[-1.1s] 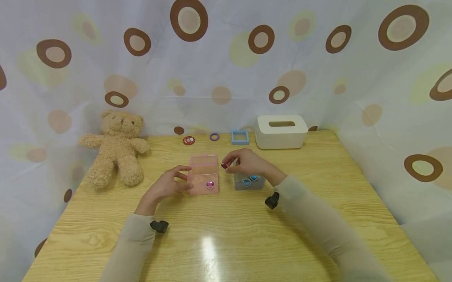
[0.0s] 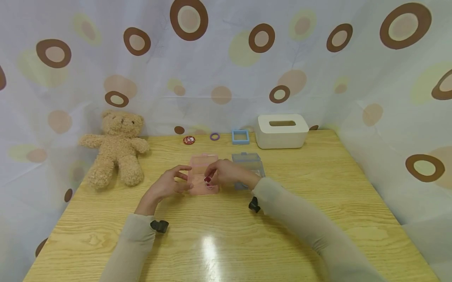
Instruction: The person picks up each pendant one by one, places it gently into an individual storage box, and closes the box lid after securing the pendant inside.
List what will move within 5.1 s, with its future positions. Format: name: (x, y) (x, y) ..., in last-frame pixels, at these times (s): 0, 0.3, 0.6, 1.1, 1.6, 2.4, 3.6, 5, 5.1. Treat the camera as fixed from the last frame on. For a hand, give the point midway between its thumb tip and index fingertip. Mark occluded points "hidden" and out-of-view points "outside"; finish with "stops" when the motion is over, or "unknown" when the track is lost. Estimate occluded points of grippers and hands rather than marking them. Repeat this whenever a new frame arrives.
pink heart pendant: (208, 179) (207, 181) (201, 188) stops
right hand: (214, 179) (214, 179) (213, 178) (216, 173) (219, 163) (220, 161) (222, 153) (219, 167) (219, 168)

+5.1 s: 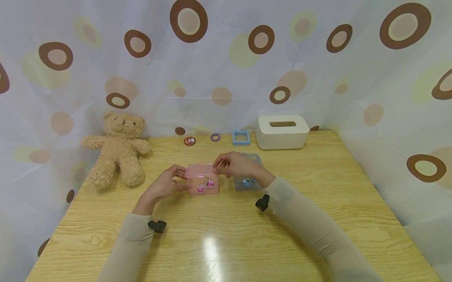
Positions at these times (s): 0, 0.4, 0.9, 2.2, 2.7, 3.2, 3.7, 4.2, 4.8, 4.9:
left hand: (195, 176) (196, 174) (195, 173) (205, 165) (225, 167) (240, 172) (244, 173) stops
right hand: (219, 169) (219, 175) (218, 175) (245, 154) (258, 151) (262, 153) (263, 156) (264, 154) (266, 148) (267, 148)

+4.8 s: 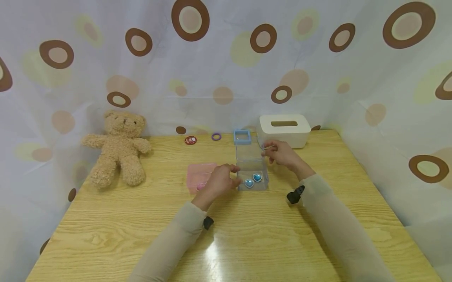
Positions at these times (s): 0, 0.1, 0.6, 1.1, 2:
right hand: (268, 148) (268, 148) (271, 150) (270, 163) (269, 170)

